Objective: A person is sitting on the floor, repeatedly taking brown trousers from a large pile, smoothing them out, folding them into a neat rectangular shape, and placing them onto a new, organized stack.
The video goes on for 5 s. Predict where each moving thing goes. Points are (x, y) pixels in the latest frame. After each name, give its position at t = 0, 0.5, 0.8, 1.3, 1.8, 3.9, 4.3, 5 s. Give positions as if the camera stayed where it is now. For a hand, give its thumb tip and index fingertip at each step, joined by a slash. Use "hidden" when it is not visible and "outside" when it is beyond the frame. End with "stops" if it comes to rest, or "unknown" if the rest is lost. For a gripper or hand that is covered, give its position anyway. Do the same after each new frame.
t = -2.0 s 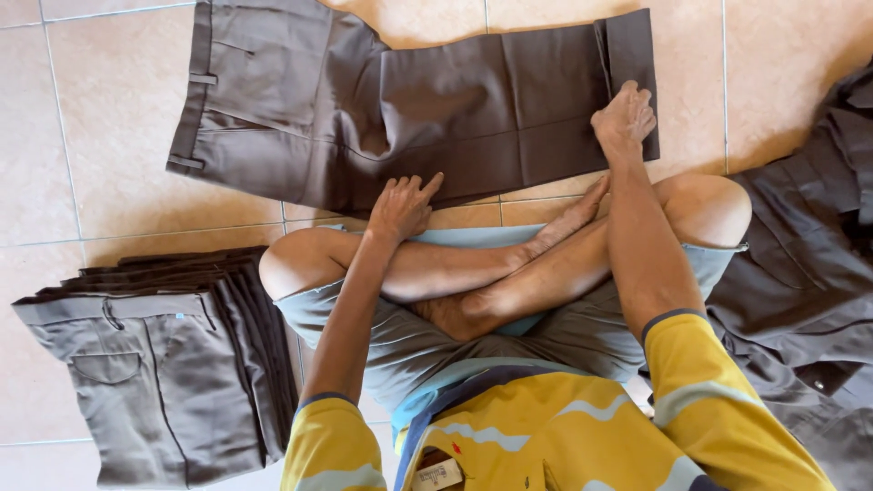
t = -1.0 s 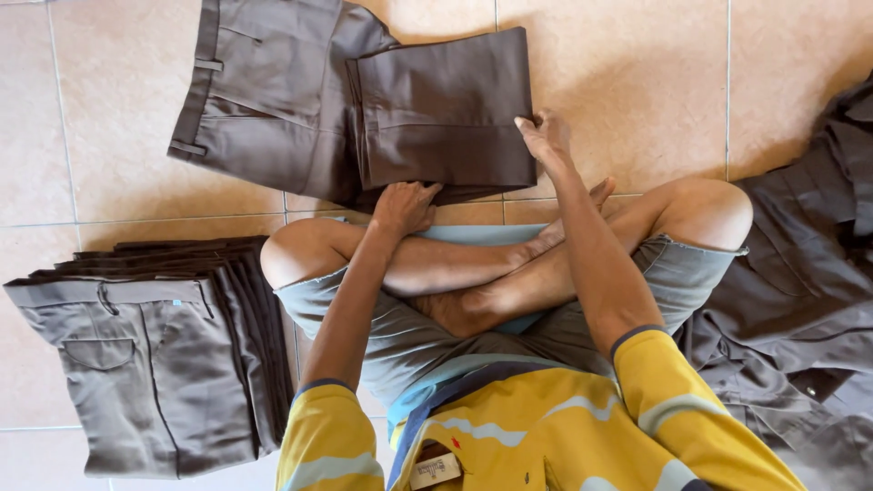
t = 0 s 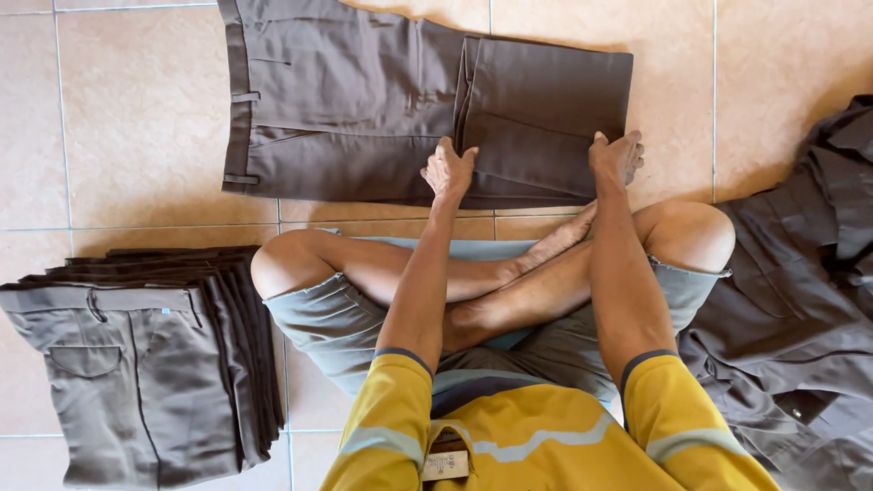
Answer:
brown trousers: (426, 112) (414, 113) (411, 120) (488, 129) (396, 124) (340, 68) (404, 102) (415, 98)
left hand: (475, 146)/(446, 142) (425, 162)/(414, 160) (419, 163)/(413, 160) (482, 198)/(469, 178) (446, 203)/(460, 197) (435, 38)/(435, 32) (417, 195)/(394, 170) (469, 198)/(462, 198)
right hand: (601, 135)/(631, 135) (599, 136)/(606, 143) (591, 133)/(605, 136) (674, 73)/(688, 76) (394, 121)/(400, 111) (509, 142)/(503, 143) (474, 168)/(471, 187) (493, 148)/(507, 147)

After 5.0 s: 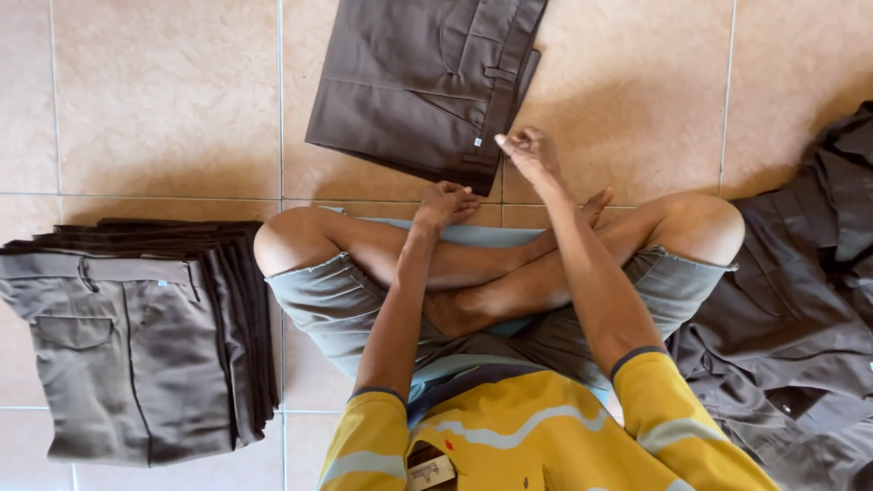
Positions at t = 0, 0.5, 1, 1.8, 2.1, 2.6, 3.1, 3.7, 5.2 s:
brown trousers: (426, 85) (431, 90) (439, 88) (470, 96) (455, 90) (462, 91) (458, 98) (404, 96) (444, 117)
left hand: (475, 189)/(467, 190) (458, 201)/(458, 186) (464, 197)/(463, 195) (437, 182)/(424, 188) (354, 129)/(347, 141) (335, 108)/(323, 111) (418, 178)/(378, 153) (371, 156)/(328, 124) (376, 150)/(347, 121)
right hand: (501, 140)/(514, 140) (483, 151)/(494, 157) (484, 162)/(504, 157) (511, 155)/(528, 120) (461, 229)/(452, 212) (472, 232)/(453, 208) (467, 237)/(453, 210) (501, 145)/(524, 144) (513, 145)/(546, 124)

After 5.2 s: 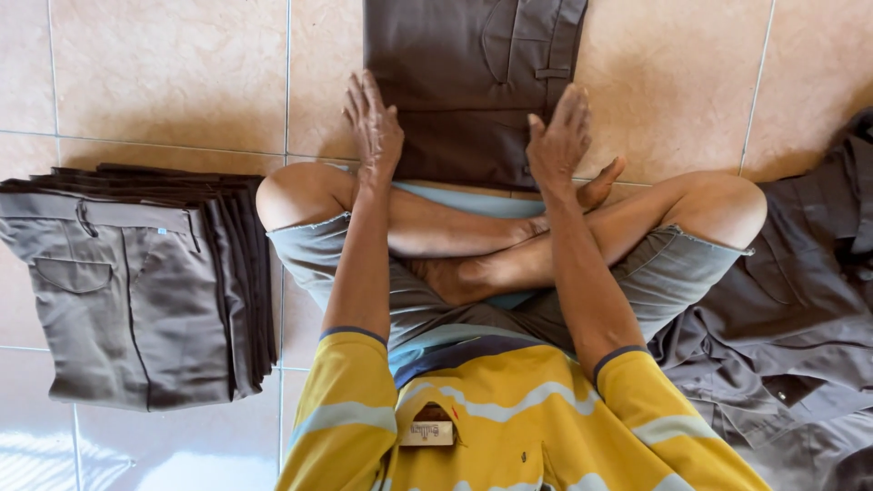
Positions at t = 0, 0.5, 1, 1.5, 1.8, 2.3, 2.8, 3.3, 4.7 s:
left hand: (392, 111)/(364, 78) (422, 110)/(391, 77) (428, 127)/(392, 86) (427, 127)/(390, 83) (425, 131)/(390, 87) (432, 129)/(394, 84) (389, 164)/(389, 97) (404, 169)/(399, 88) (447, 146)/(417, 77)
right hand: (537, 114)/(572, 94) (501, 121)/(530, 88) (527, 107)/(552, 83) (548, 101)/(572, 94) (520, 111)/(550, 86) (485, 128)/(526, 92) (462, 146)/(488, 97) (463, 150)/(491, 100) (519, 154)/(537, 83)

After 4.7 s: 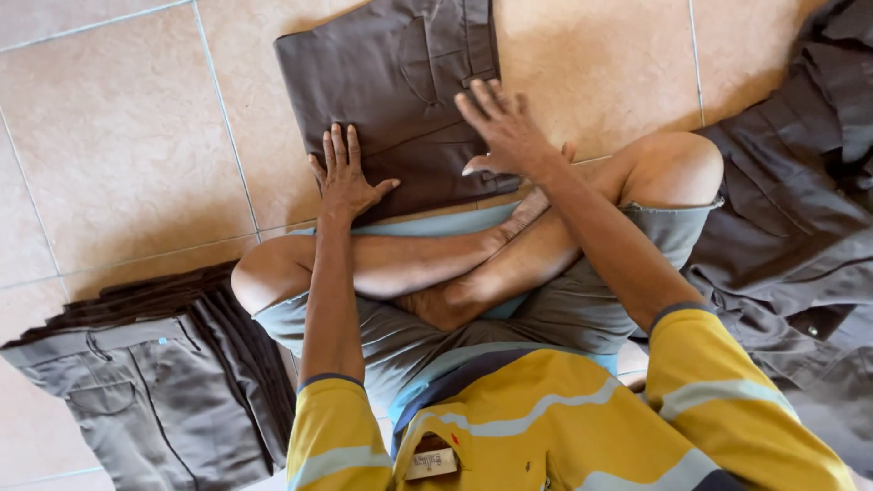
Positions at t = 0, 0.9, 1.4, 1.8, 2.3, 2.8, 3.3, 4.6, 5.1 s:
brown trousers: (398, 109) (398, 108) (400, 105) (400, 109) (399, 110) (398, 113) (395, 108) (1, 391) outside
left hand: (398, 181)/(349, 126) (399, 191)/(348, 127) (399, 191)/(348, 128) (399, 192)/(349, 128) (390, 185)/(347, 130) (332, 156)/(309, 160) (333, 150)/(311, 149) outside outside
right hand: (468, 167)/(462, 96) (489, 76)/(507, 92) (501, 68)/(500, 78) (496, 64)/(500, 75) (488, 102)/(507, 94) (479, 116)/(505, 105) (475, 108)/(502, 102) (69, 148)/(103, 145) outside

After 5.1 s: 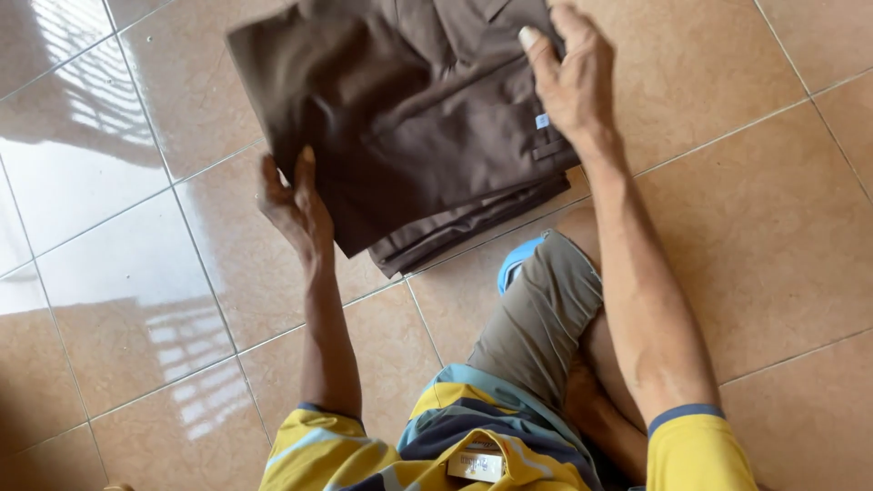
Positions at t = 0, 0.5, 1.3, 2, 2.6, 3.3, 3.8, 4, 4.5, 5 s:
brown trousers: (409, 109) (411, 109) (468, 147) stops
left hand: (305, 151)/(298, 173) (345, 172)/(344, 177) (612, 165)/(570, 105) outside outside outside outside outside outside outside
right hand: (530, 30)/(540, 40) (508, 97)/(503, 72) (752, 227)/(828, 223) outside outside outside outside outside outside outside

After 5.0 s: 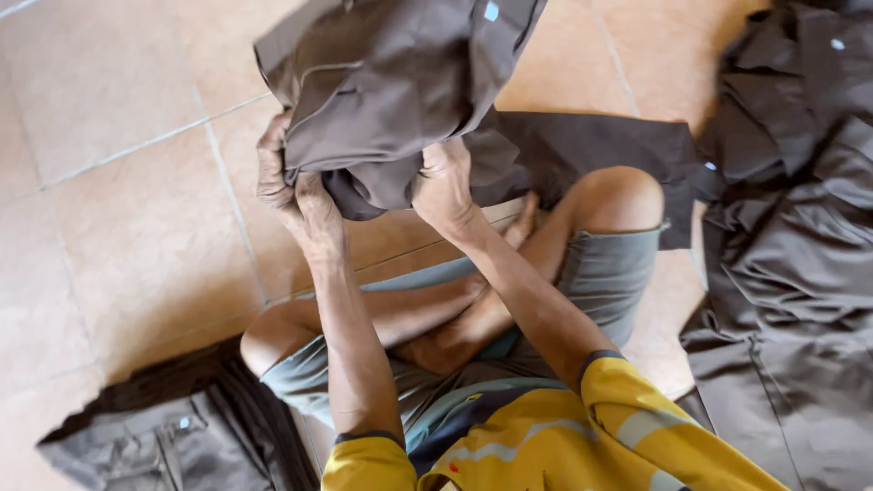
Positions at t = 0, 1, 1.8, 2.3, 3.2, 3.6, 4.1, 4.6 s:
brown trousers: (409, 102) (382, 129) (355, 183) (357, 191) (306, 219) (281, 235) (342, 208) (323, 212)
left hand: (316, 145)/(294, 112) (343, 160)/(335, 138) (367, 217)/(359, 195) (376, 228)/(362, 205) (376, 219)/(354, 194) (377, 235)/(338, 202) (283, 249)/(291, 252) (198, 231)/(212, 224)
right hand: (402, 153)/(410, 103) (427, 137)/(436, 110) (398, 183)/(418, 145) (429, 197)/(433, 190) (379, 187)/(380, 174) (368, 220)/(346, 223) (424, 235)/(418, 183) (464, 226)/(426, 193)

